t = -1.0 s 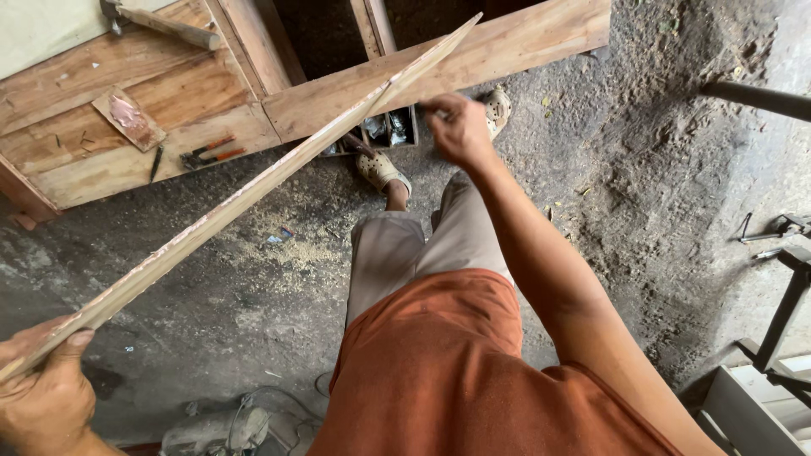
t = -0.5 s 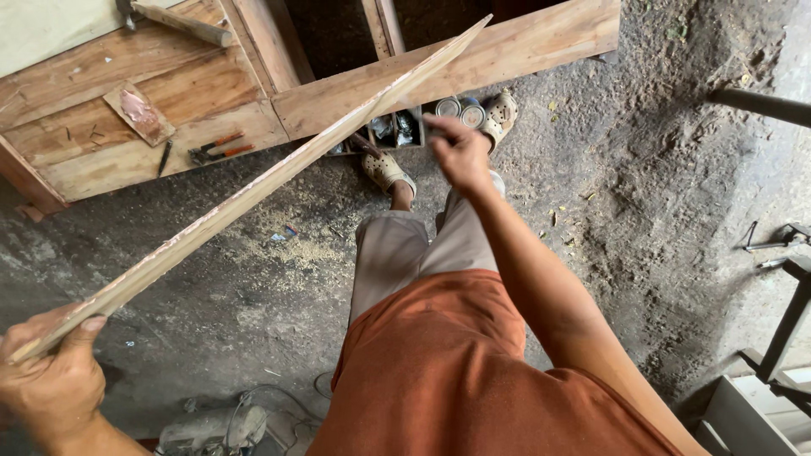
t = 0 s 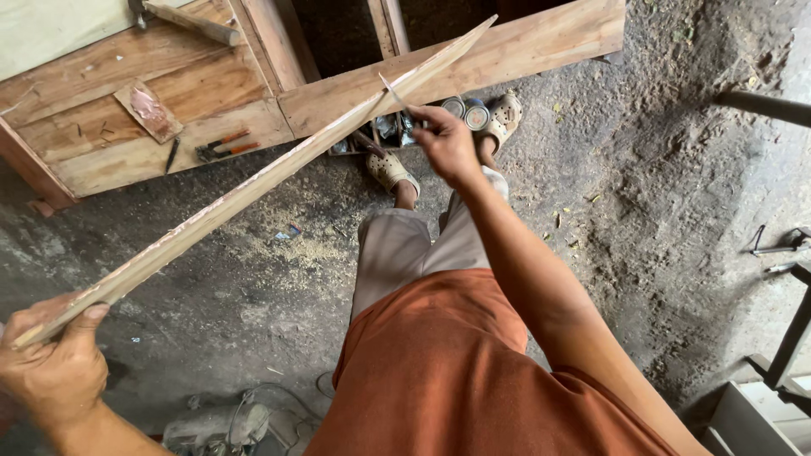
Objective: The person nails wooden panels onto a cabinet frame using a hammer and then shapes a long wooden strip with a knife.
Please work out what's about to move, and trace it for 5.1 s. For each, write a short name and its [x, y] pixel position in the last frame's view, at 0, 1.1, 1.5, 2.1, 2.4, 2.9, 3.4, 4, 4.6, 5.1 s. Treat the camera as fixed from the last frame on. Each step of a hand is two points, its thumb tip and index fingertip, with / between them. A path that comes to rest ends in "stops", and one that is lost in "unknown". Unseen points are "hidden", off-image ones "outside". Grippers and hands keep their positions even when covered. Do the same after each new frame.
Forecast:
small knife: [402, 101] [430, 75] [453, 72] [447, 97] [429, 101] [445, 83] [461, 80] [427, 87] [465, 62] [458, 67]
left hand: [101, 309]/[88, 312] [91, 325]/[79, 323] [91, 333]/[82, 331] [90, 338]/[84, 338] [90, 334]/[90, 338] [125, 345]/[76, 390] [72, 335]/[87, 342] [84, 357]/[79, 350] [78, 355]/[75, 350] [75, 349]/[74, 343]
right hand: [415, 137]/[408, 112] [435, 110]/[439, 84] [467, 91]/[461, 80] [456, 108]/[449, 92] [459, 106]/[450, 92] [450, 112]/[454, 84] [472, 94]/[464, 79] [457, 104]/[446, 91] [480, 92]/[469, 80] [463, 96]/[471, 71]

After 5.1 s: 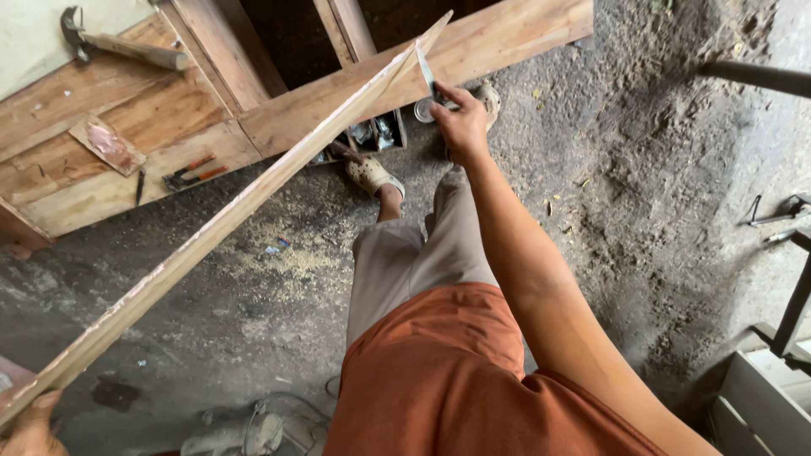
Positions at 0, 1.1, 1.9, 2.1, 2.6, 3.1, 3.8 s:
long wooden strip with pointed end: [228, 219] [234, 216] [234, 216] [234, 217] [246, 232] [243, 228] [233, 232]
small knife: [428, 76] [434, 68] [420, 78] [436, 64] [439, 56] [432, 65] [359, 124]
left hand: [61, 386]/[60, 380] [60, 393]/[63, 389] [63, 399]/[67, 397] [67, 400]/[71, 399] [74, 399]/[77, 398] [90, 409]/[92, 405] [113, 381]/[94, 389]
right hand: [435, 104]/[441, 79] [452, 85]/[444, 72] [439, 96]/[433, 77] [444, 89]/[439, 72] [462, 57]/[454, 54] [455, 81]/[444, 69] [367, 141]/[362, 134]

